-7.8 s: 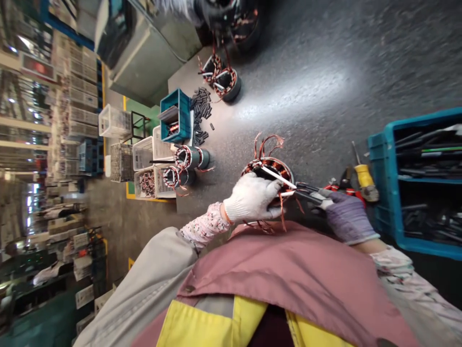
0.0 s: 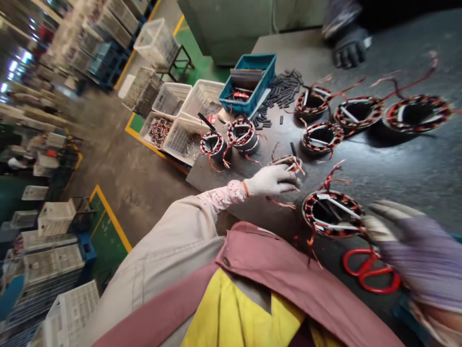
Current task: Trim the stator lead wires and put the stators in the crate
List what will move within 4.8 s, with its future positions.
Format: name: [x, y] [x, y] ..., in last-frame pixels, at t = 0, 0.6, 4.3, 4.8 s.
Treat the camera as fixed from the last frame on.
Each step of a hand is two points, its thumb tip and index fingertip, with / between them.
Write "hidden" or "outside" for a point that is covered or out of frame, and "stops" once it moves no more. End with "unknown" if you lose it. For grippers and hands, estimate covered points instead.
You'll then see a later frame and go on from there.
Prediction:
copper-wound stator: [287, 170] [278, 179] stops
copper-wound stator: [334, 214] [334, 212] [357, 156] [338, 167]
left hand: [293, 187]/[296, 185] [326, 202]/[341, 188] [366, 187]/[360, 185] [327, 208]/[345, 200]
right hand: [375, 220]/[377, 202] [355, 205]/[351, 197] [346, 220]/[350, 216] [331, 213]/[330, 208]

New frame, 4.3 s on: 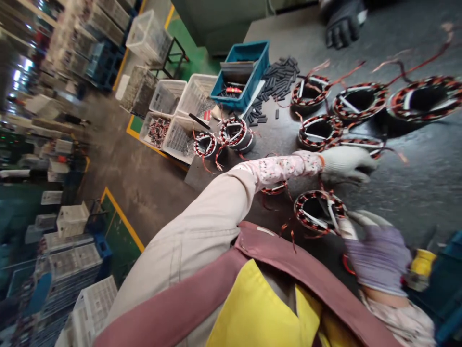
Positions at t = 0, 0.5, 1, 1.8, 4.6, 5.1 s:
copper-wound stator: [359, 148] [338, 162] stops
copper-wound stator: [320, 212] [317, 217] [319, 217] [329, 212] hidden [387, 198]
left hand: [369, 182]/[362, 179] [325, 206]/[345, 196] [338, 223]/[328, 222] [332, 205]/[332, 198] [317, 203]/[322, 199] [315, 200]/[317, 195]
right hand: [345, 218]/[351, 212] [331, 210]/[331, 204] [334, 217]/[335, 212] [313, 226]/[317, 225] unknown

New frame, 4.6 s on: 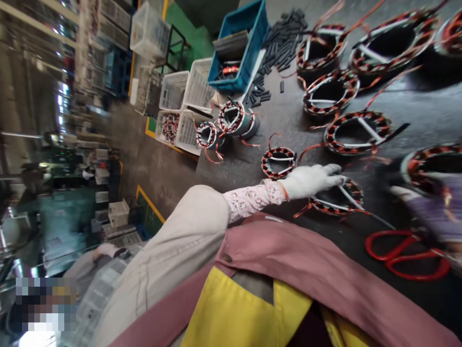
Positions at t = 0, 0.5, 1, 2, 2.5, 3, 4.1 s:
copper-wound stator: [337, 196] [334, 194] [325, 197] [336, 192] [335, 180] [324, 196] [311, 183]

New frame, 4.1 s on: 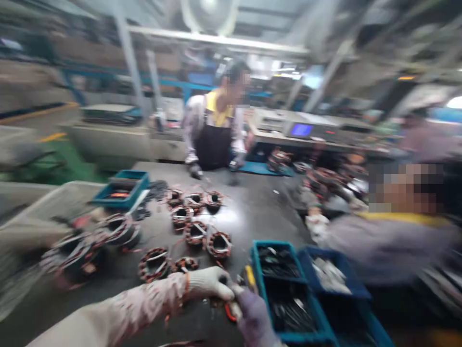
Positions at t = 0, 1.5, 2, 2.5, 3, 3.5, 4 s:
copper-wound stator: [212, 201] [212, 201] [212, 201] [212, 201] [218, 216] [216, 233] [218, 239]
copper-wound stator: [193, 201] [193, 201] [193, 201] [193, 201] [198, 202] [201, 220] [200, 225]
left hand: [237, 306]/[232, 302] [242, 249]/[240, 234] [186, 205]/[178, 199] [185, 222]/[185, 209] [199, 217]/[201, 206] [209, 228]/[207, 220] [227, 271]/[235, 251]

